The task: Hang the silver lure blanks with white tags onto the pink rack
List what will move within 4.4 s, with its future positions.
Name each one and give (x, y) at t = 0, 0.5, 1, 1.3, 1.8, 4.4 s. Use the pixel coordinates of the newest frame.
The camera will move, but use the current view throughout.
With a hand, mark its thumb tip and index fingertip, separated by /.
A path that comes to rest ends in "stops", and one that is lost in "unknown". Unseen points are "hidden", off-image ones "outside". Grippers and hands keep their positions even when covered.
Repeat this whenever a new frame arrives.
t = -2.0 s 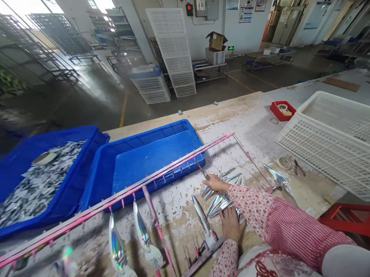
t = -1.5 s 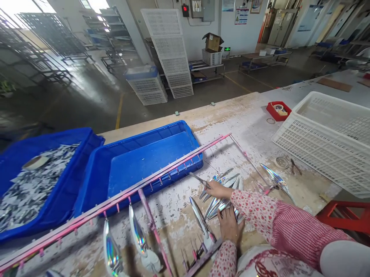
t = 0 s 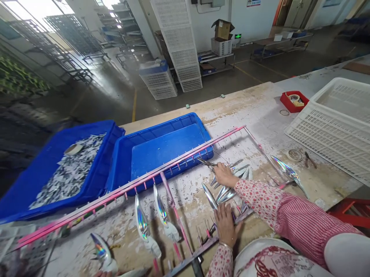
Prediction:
metal needle-nose pliers: (208, 164) (205, 167) (200, 178) (202, 179) (202, 184) (190, 177)
left hand: (242, 219)/(230, 204) (239, 222)/(228, 209) (155, 205)/(158, 198) (104, 197)/(109, 195) (102, 195)/(108, 196) unknown
right hand: (217, 174)/(215, 171) (213, 177)/(211, 174) (199, 188)/(202, 191) (203, 196)/(202, 191) (209, 189)/(209, 187) (195, 188)/(196, 184)

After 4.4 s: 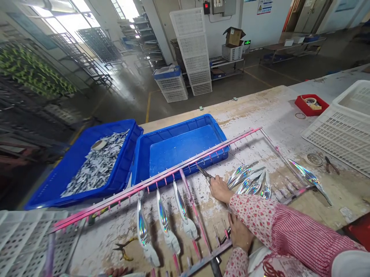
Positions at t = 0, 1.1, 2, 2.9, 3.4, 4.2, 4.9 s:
metal needle-nose pliers: (206, 175) (206, 181) (205, 176) (205, 174) (202, 206) (218, 194) (321, 161)
silver lure blank with white tag: (267, 187) (267, 187) (267, 187) (267, 187) (267, 187) (267, 187) (286, 177)
right hand: (211, 186)/(212, 182) (210, 189)/(213, 190) (208, 185)/(209, 186) (209, 182)/(211, 182) (208, 220)/(207, 218) (225, 205)/(224, 204) (316, 171)/(316, 169)

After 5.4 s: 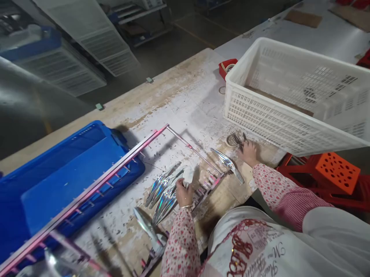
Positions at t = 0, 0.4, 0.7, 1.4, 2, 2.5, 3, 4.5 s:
silver lure blank with white tag: (187, 178) (203, 179) (182, 178) (177, 189) (183, 189) (181, 185) (183, 163) (189, 153)
left hand: (189, 183)/(182, 179) (200, 189)/(202, 182) (173, 187)/(175, 184) (185, 183)/(185, 182) (192, 183)/(191, 182) (194, 179)/(189, 178) (191, 164)/(195, 167) (186, 179)/(182, 176)
right hand: (239, 149)/(241, 144) (208, 179)/(206, 181) (202, 187)/(200, 185) (211, 179)/(209, 179) (211, 180)/(210, 179) (210, 182)/(210, 182) (166, 132)/(159, 130) (175, 132)/(166, 127)

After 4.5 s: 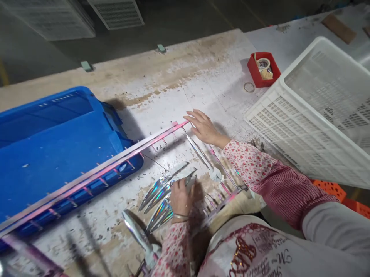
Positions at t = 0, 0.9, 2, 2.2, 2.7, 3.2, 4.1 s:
silver lure blank with white tag: (171, 212) (184, 220) (175, 220) (179, 217) (180, 204) (182, 189) (185, 166)
left hand: (193, 183)/(188, 178) (180, 224)/(186, 213) (187, 211)/(184, 205) (193, 210)/(189, 205) (197, 206)/(189, 198) unknown
right hand: (194, 127)/(184, 119) (204, 217)/(197, 210) (211, 201)/(210, 200) (210, 203)/(209, 202) (211, 208)/(210, 205) (162, 136)/(161, 127) (166, 141)/(161, 130)

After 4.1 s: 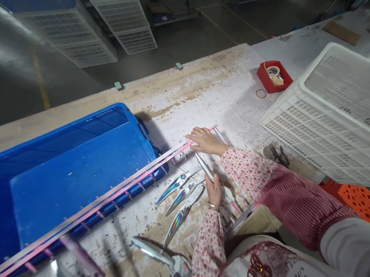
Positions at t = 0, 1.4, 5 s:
silver lure blank with white tag: (208, 171) (215, 175) (215, 175)
silver lure blank with white tag: (181, 215) outside (191, 204)
silver lure blank with white tag: (182, 197) (182, 197) (164, 215)
left hand: (214, 174)/(213, 174) (165, 276)/(166, 259) (171, 212)/(166, 209)
right hand: (191, 147)/(186, 137) (216, 224)/(218, 217) (187, 212)/(182, 198)

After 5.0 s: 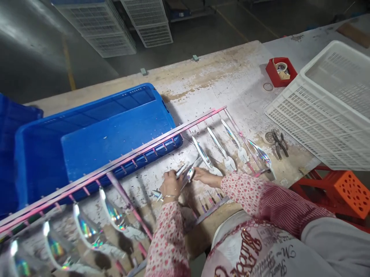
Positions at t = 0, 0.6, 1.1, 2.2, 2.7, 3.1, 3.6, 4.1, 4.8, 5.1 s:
silver lure blank with white tag: (177, 175) (174, 210) (170, 220) (188, 181) (186, 166) (186, 168) (187, 171) (190, 174) stops
silver lure blank with white tag: (190, 172) (190, 172) (190, 172) (190, 172) (190, 172) (190, 172) (170, 181) (143, 248) (158, 238) (163, 231)
left hand: (182, 176)/(177, 174) (170, 213)/(175, 203) (181, 210)/(176, 204) (193, 186)/(194, 187) (190, 168)/(197, 174) unknown
right hand: (194, 178)/(190, 168) (193, 214)/(195, 213) (209, 200)/(208, 200) (200, 177)/(200, 177) (178, 138)/(177, 129) (178, 137)/(176, 128) (188, 173)/(182, 169) (180, 238)/(182, 219) (193, 213)/(193, 213) (193, 212)/(194, 212)

